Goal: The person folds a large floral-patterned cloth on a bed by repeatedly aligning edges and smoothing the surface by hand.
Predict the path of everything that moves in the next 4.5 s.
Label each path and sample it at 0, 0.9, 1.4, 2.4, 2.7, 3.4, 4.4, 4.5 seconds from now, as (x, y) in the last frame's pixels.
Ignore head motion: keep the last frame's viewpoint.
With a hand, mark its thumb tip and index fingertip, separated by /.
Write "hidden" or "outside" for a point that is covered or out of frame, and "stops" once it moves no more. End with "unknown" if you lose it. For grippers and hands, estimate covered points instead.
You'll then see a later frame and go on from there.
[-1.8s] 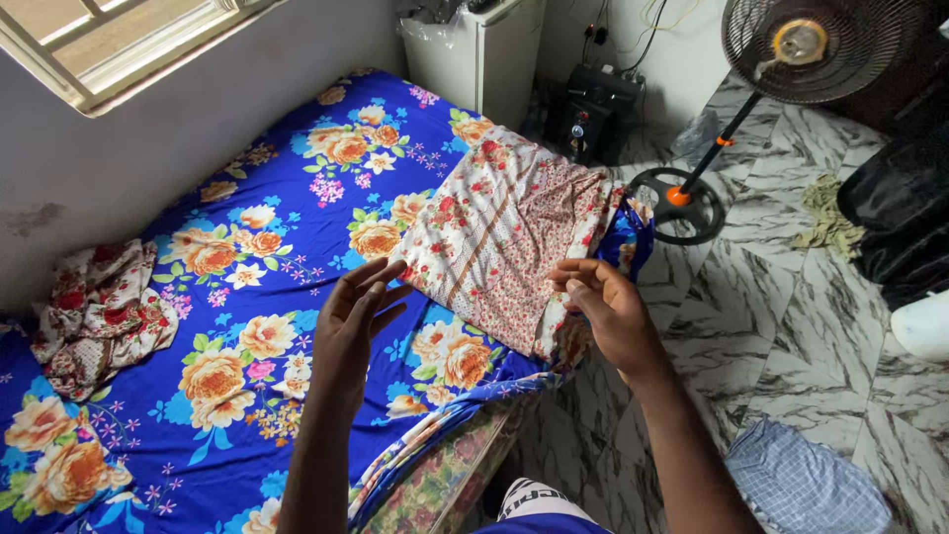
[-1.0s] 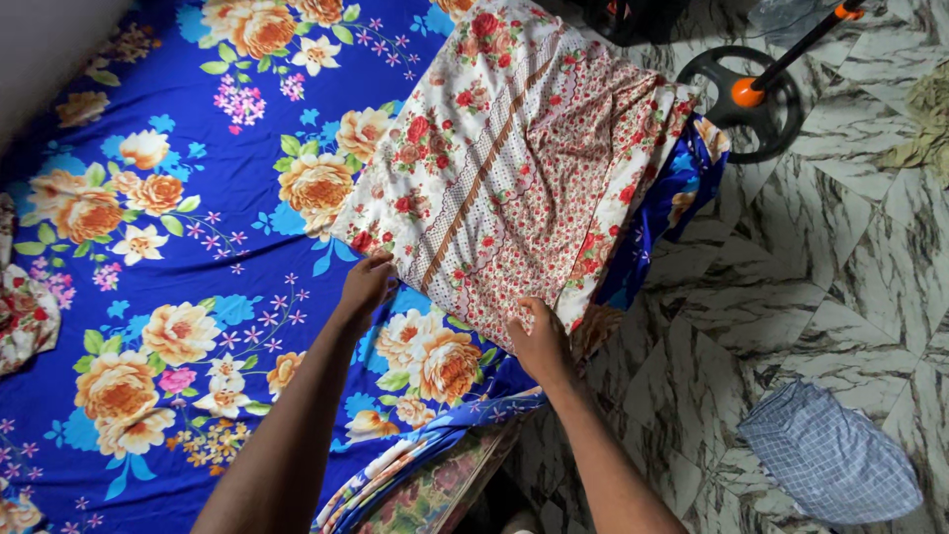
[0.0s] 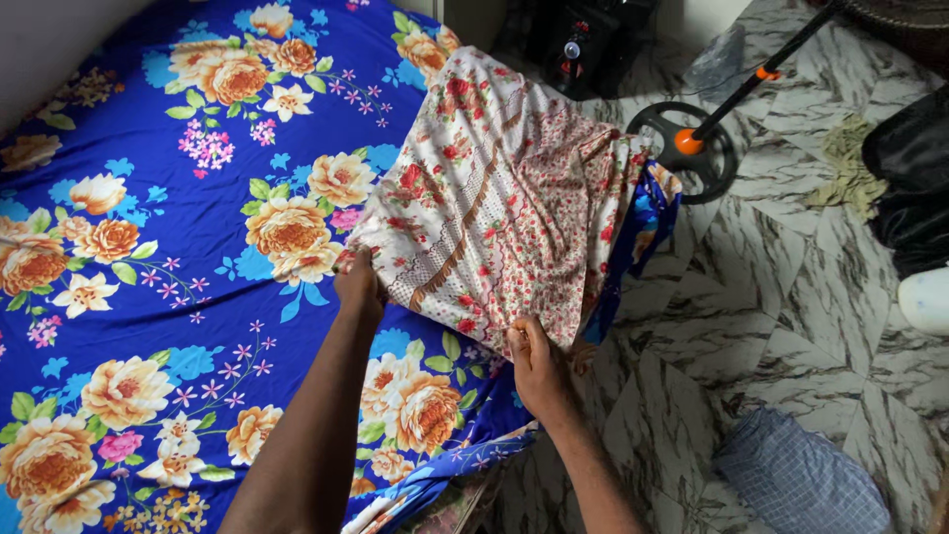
white cloth with red floral pattern: (501, 205) (479, 260) (464, 308) (433, 381) (428, 366) (378, 345) stops
left hand: (368, 249)/(372, 256) (270, 342)/(269, 335) (196, 448)/(212, 433) outside outside (160, 475)/(138, 426) (852, 111)/(800, 77) (852, 79)/(801, 51)
right hand: (507, 337)/(512, 335) (491, 477)/(487, 457) outside outside outside outside/(425, 512) outside outside

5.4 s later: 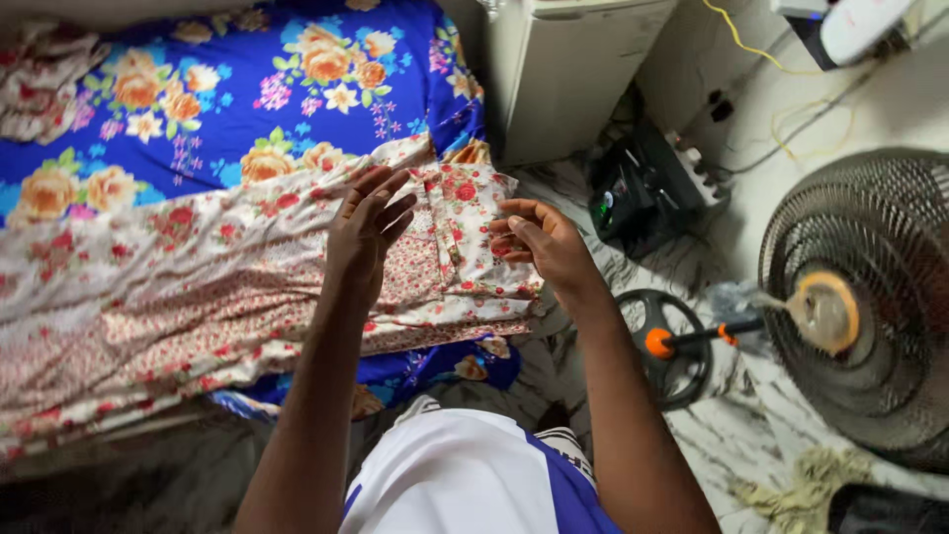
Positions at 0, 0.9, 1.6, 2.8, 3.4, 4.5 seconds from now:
white cloth with red floral pattern: (193, 289) (193, 289) (193, 289) (320, 239) (326, 237) (312, 223)
left hand: (381, 193)/(388, 173) (334, 173)/(332, 168) (343, 168)/(335, 172) (389, 244)/(398, 251) (366, 239)/(368, 240) (379, 257)/(381, 258)
right hand: (515, 219)/(502, 211) (428, 105)/(419, 112) (357, 78)/(353, 89) (367, 138)/(358, 123) (346, 127)/(350, 129) (355, 134)/(352, 143)

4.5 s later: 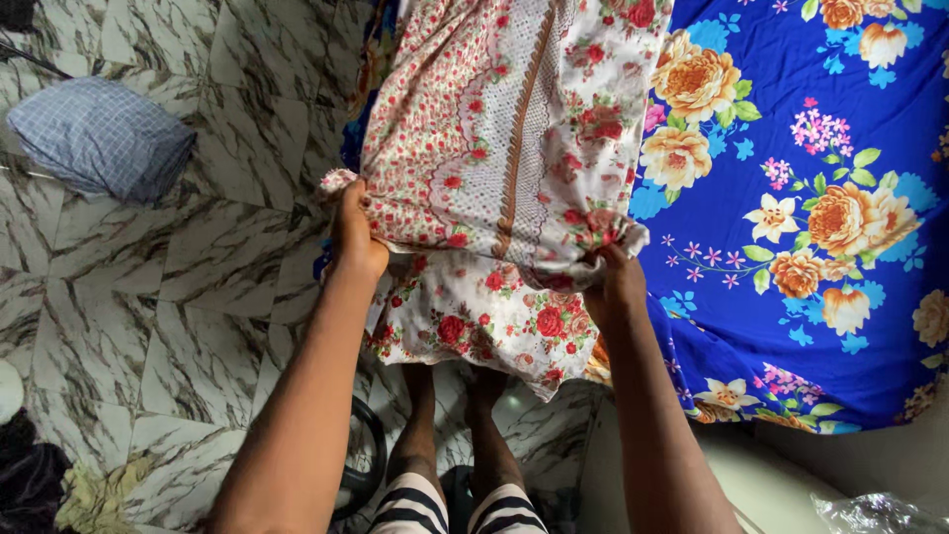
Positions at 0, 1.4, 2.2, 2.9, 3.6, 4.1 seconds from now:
white cloth with red floral pattern: (504, 111) (501, 148) (509, 15) outside outside outside
left hand: (359, 190)/(368, 194) (387, 246)/(365, 257) (351, 46)/(345, 45) (461, 19)/outside (417, 141)/(395, 99) (377, 137)/(378, 124)
right hand: (600, 244)/(589, 232) (581, 266)/(585, 275) (537, 67)/(563, 46) (535, 10)/outside (540, 155)/(571, 127) (544, 187)/(543, 178)

